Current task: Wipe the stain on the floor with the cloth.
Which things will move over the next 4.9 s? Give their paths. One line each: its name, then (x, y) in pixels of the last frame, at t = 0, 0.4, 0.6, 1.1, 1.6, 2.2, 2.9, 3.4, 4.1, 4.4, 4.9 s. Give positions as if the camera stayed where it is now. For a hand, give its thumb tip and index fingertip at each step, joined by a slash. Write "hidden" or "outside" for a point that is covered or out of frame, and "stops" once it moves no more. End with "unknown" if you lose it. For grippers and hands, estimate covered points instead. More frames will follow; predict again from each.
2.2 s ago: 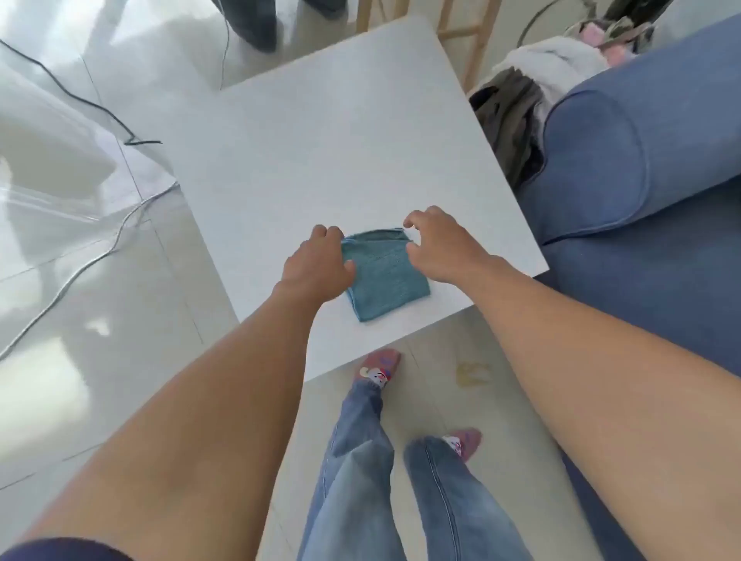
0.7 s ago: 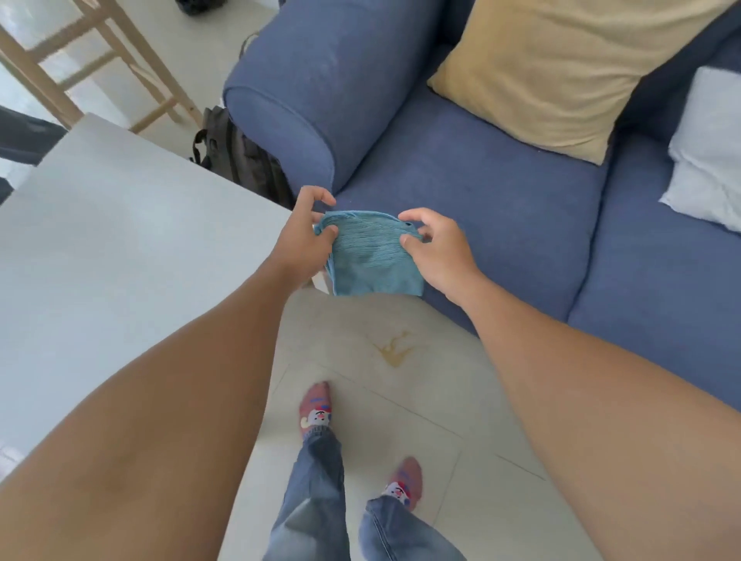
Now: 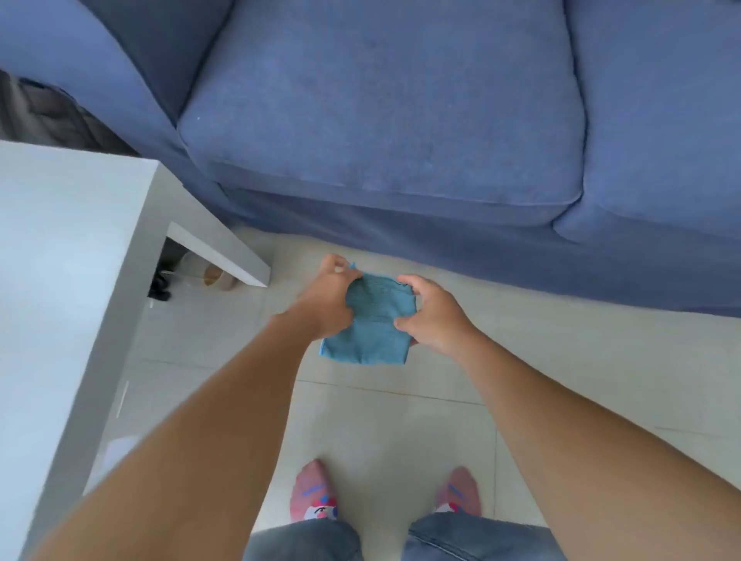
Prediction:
folded teal cloth: (370, 319) (380, 310) (383, 316) (393, 313) (408, 321) (411, 309) (401, 342) (402, 325) (375, 340) (396, 312) (369, 314)
left hand: (346, 309)/(358, 274) (357, 301)/(371, 285) (361, 307)/(370, 297) (362, 317)/(347, 281) (338, 359)/(309, 306) (338, 357)/(308, 305) (338, 357)/(308, 306) (338, 358)/(307, 308) (336, 361)/(306, 310) (337, 359)/(303, 308) (329, 360)/(302, 308)
right hand: (403, 321)/(396, 278) (400, 317)/(398, 291) (404, 320)/(401, 300) (402, 316)/(410, 296) (398, 324)/(409, 302) (396, 313)/(411, 293) (385, 347)/(397, 322) (385, 331)/(401, 309) (355, 346)/(369, 320) (374, 316)/(393, 296) (349, 321)/(365, 298)

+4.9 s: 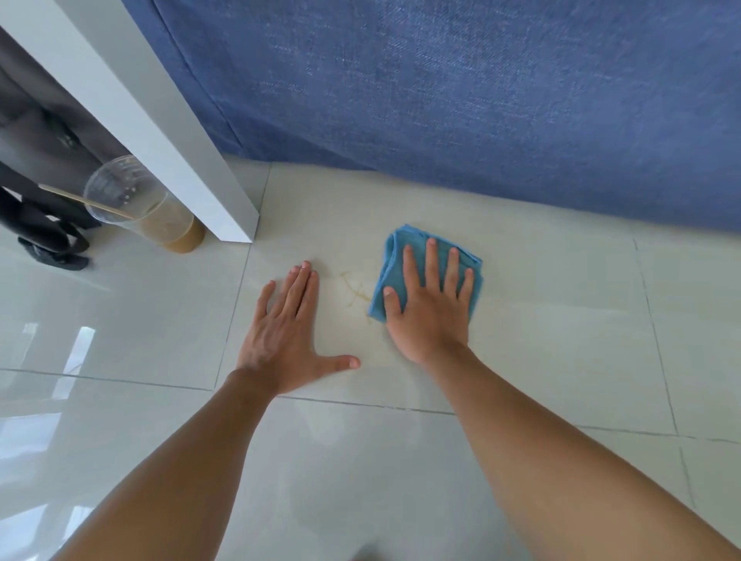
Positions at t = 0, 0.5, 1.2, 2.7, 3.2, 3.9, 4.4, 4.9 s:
folded teal cloth: (426, 278) (400, 292) (413, 272) (407, 258) (468, 275) (421, 296) (407, 296) (405, 300)
right hand: (394, 290)/(417, 250) (366, 306)/(384, 261) (377, 283)/(397, 240) (366, 267)/(394, 228) (423, 280)/(459, 244) (373, 315)/(400, 266) (360, 316)/(383, 266) (362, 323)/(375, 271)

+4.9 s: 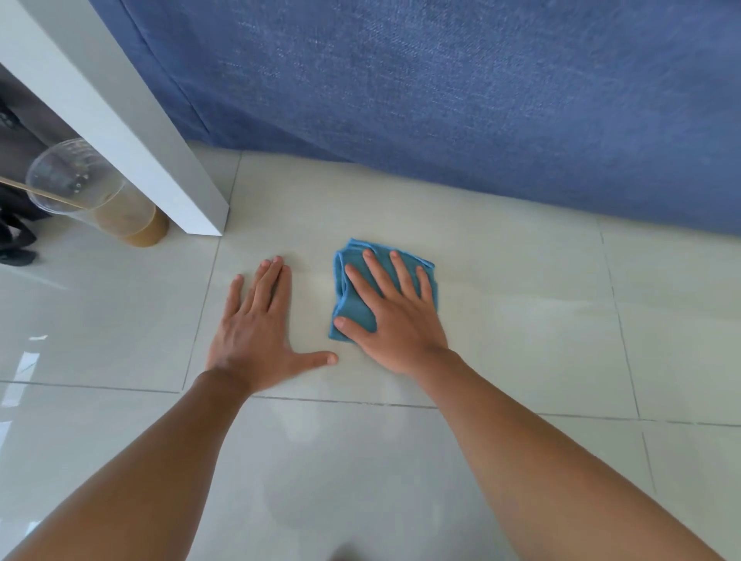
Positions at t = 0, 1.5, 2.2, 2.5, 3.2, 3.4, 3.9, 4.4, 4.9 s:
folded teal cloth: (383, 294) (374, 309) (395, 281) (398, 308) (382, 263) (382, 267) (374, 275) (387, 282) (390, 259)
left hand: (340, 356)/(281, 264) (336, 376)/(280, 264) (338, 378)/(283, 264) (332, 385)/(277, 270) (323, 378)/(264, 276) (324, 367)/(266, 278) (328, 352)/(277, 277) (354, 264)/(357, 214) (369, 219)/(370, 211)
right hand: (340, 318)/(352, 265) (312, 335)/(353, 270) (336, 305)/(374, 246) (353, 356)/(364, 272) (328, 279)/(362, 233) (336, 287)/(361, 246) (402, 266)/(410, 245) (404, 272)/(400, 265) (417, 257)/(418, 244)

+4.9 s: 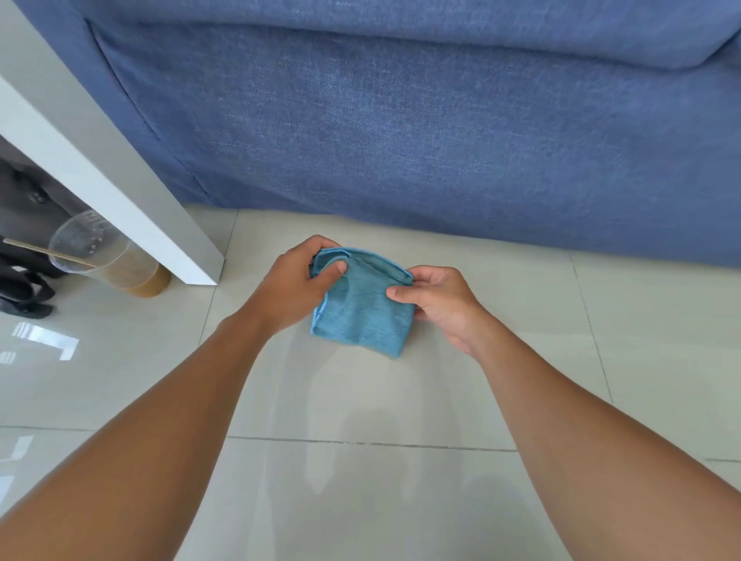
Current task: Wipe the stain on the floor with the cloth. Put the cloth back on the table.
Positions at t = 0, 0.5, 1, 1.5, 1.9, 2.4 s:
folded teal cloth: (364, 301) outside hidden hidden hidden hidden
left hand: (342, 265)/(343, 259) outside unknown
right hand: (388, 298)/(389, 286) outside unknown

